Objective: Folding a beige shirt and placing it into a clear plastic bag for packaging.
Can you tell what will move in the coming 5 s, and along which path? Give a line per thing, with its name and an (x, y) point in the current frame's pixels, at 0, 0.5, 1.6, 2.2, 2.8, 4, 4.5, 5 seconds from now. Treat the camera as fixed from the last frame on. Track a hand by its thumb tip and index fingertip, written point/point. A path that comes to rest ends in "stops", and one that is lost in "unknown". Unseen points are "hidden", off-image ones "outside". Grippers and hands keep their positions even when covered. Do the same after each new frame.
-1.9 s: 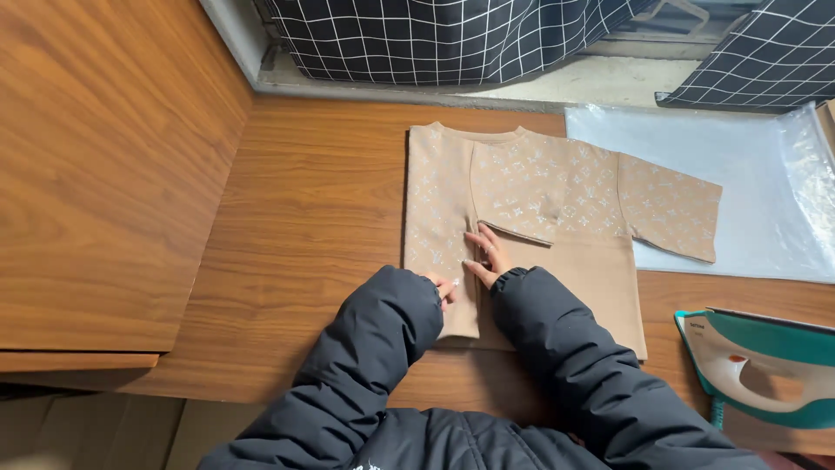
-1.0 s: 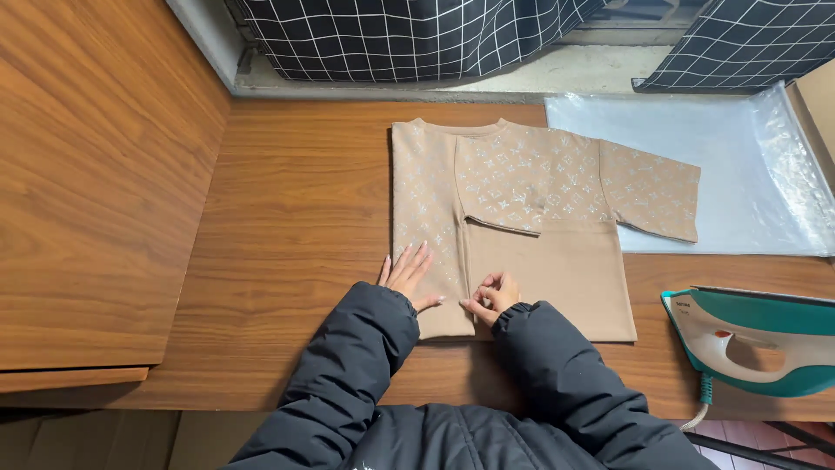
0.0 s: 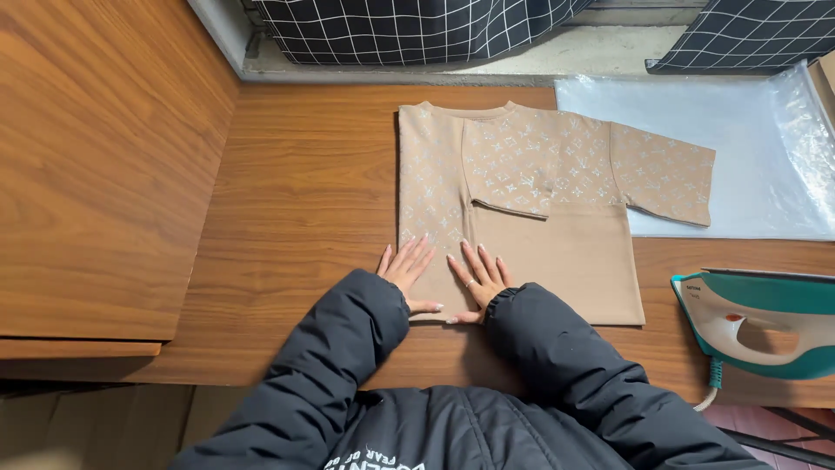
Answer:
beige patterned shirt: (519, 214) (519, 214) (501, 231) (505, 233) (505, 230) (499, 231) (504, 223) (499, 235)
left hand: (442, 308)/(436, 250) (433, 307)/(428, 259) (417, 237)/(404, 210) (427, 237)/(417, 209) (428, 235)/(418, 207) (425, 167)/(412, 141) (422, 163)/(416, 137) (420, 170)/(411, 144)
right hand: (447, 323)/(448, 259) (449, 317)/(449, 259) (518, 225)/(540, 216) (524, 210)/(538, 215) (518, 197)/(531, 190) (526, 186)/(540, 188) (431, 182)/(437, 154) (510, 185)/(533, 158)

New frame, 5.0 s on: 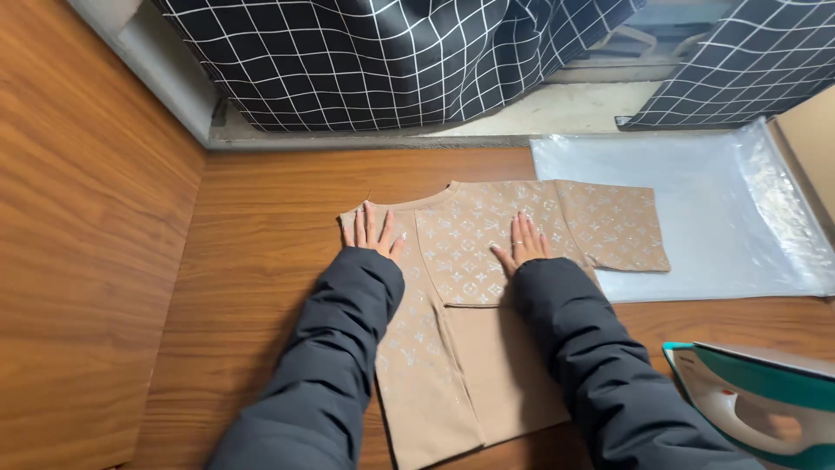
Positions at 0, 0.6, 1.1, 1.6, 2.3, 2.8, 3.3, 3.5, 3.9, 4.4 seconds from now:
beige patterned shirt: (485, 303) (488, 301) (490, 298) (489, 302) (485, 302) (489, 300) (486, 304) (484, 314) (486, 307) (432, 288)
left hand: (400, 239)/(389, 212) (448, 290)/(431, 265) (386, 284)/(376, 274) (385, 273)/(379, 274) (428, 293)/(412, 264) (442, 294)/(417, 262) (440, 299)/(412, 265) (416, 315)/(399, 287) (383, 331)/(368, 317) (326, 285)/(309, 279)
right hand: (493, 249)/(514, 219) (508, 276)/(524, 262) (421, 318)/(417, 288) (445, 311)/(441, 296) (452, 308)/(454, 284) (425, 258)/(427, 224) (456, 326)/(454, 292) (464, 348)/(461, 314) (461, 348)/(460, 314) (509, 306)/(521, 279)

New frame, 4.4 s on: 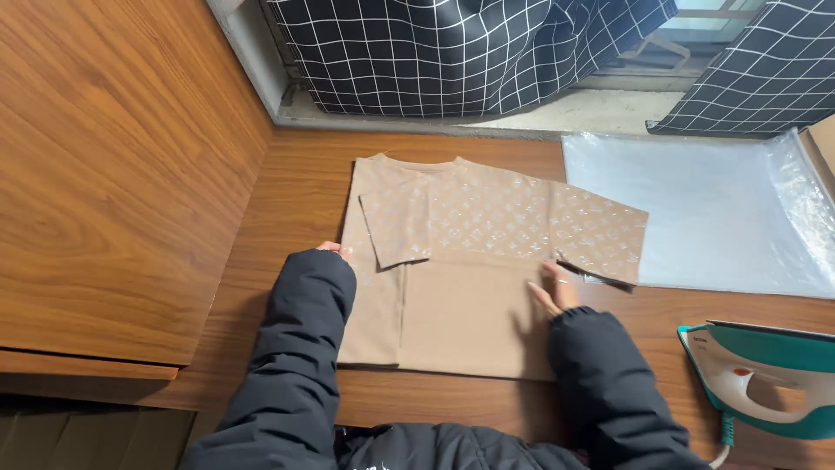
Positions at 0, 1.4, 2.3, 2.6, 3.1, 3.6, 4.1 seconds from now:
beige patterned shirt: (459, 264) (445, 259) (420, 267) (420, 265) (416, 269) (415, 269) (424, 271)
left hand: (364, 251)/(350, 245) (463, 282)/(458, 283) (425, 302)/(414, 294) (424, 295)/(414, 287) (414, 300)/(407, 294) (413, 301)/(405, 290) (423, 296)/(414, 284)
right hand: (531, 288)/(544, 264) (588, 266)/(573, 267) (466, 217)/(482, 221) (419, 232)/(430, 222) (473, 287)/(480, 252) (479, 276)/(488, 264) (482, 269)/(493, 272)

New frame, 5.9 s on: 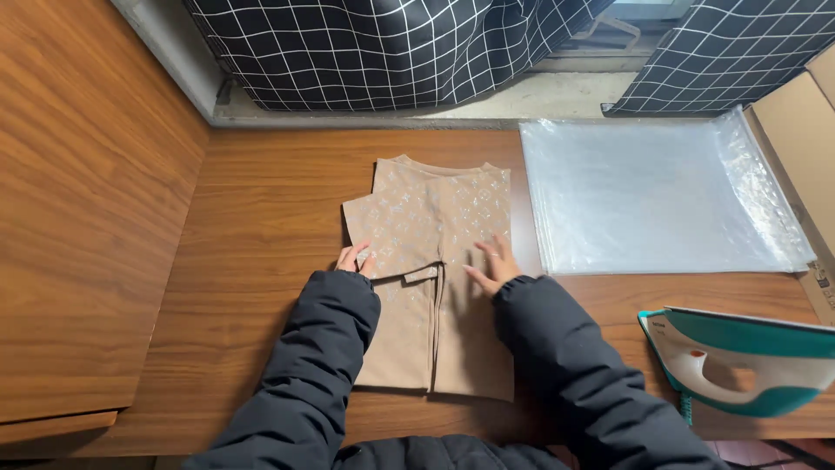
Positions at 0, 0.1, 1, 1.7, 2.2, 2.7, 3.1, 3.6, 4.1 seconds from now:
left hand: (375, 259)/(370, 246) (373, 258)/(370, 246) (381, 263)/(382, 256) (374, 275)/(371, 264) (479, 262)/(477, 242) (441, 281)/(431, 250) (448, 277)/(433, 246) (444, 278)/(439, 248) (444, 278)/(440, 254)
right hand: (466, 269)/(476, 244) (447, 262)/(454, 238) (492, 267)/(501, 239) (490, 286)/(497, 258) (482, 284)/(490, 255) (486, 286)/(489, 260) (479, 247)/(485, 249) (484, 255)/(490, 257) (492, 258)/(503, 257)

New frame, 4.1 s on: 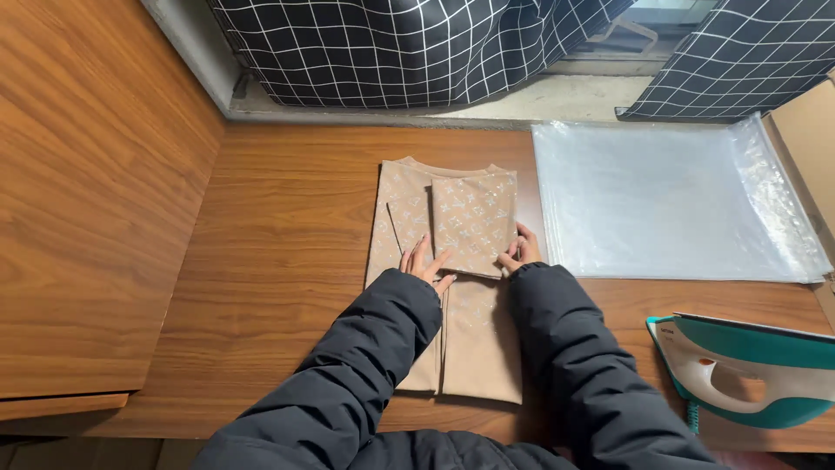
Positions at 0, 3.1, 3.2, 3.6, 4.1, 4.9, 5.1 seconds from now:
left hand: (452, 275)/(449, 252) (358, 331)/(380, 307) (355, 346)/(380, 316) (357, 344)/(385, 315) (355, 310)/(385, 300) (367, 256)/(365, 250) (368, 251)/(366, 249)

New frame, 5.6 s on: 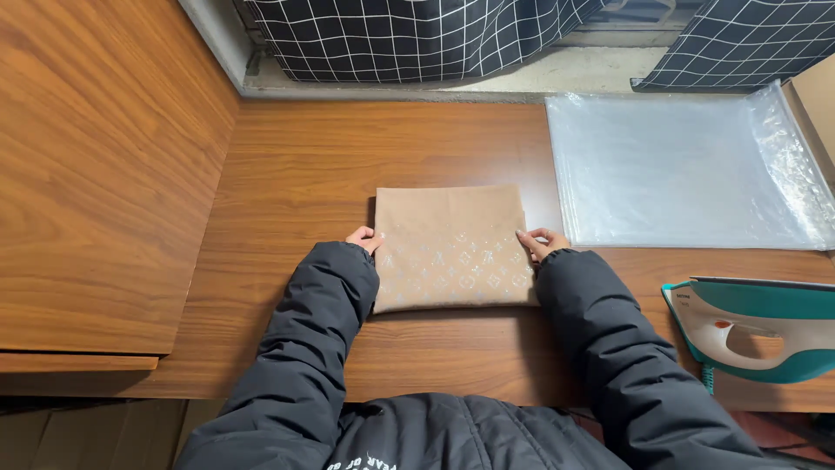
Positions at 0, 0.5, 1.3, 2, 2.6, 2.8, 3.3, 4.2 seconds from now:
left hand: (379, 237)/(375, 237) (375, 237)/(370, 236) (446, 236)/(448, 213) (441, 226)/(426, 200) (461, 258)/(444, 237) (441, 280)/(432, 251) (390, 280)/(376, 256) (384, 252)/(380, 250)
right hand: (523, 234)/(529, 237) (523, 247)/(532, 250) (467, 235)/(470, 214) (465, 227)/(478, 200) (460, 262)/(464, 234) (463, 286)/(465, 256) (498, 292)/(509, 263) (538, 276)/(533, 257)

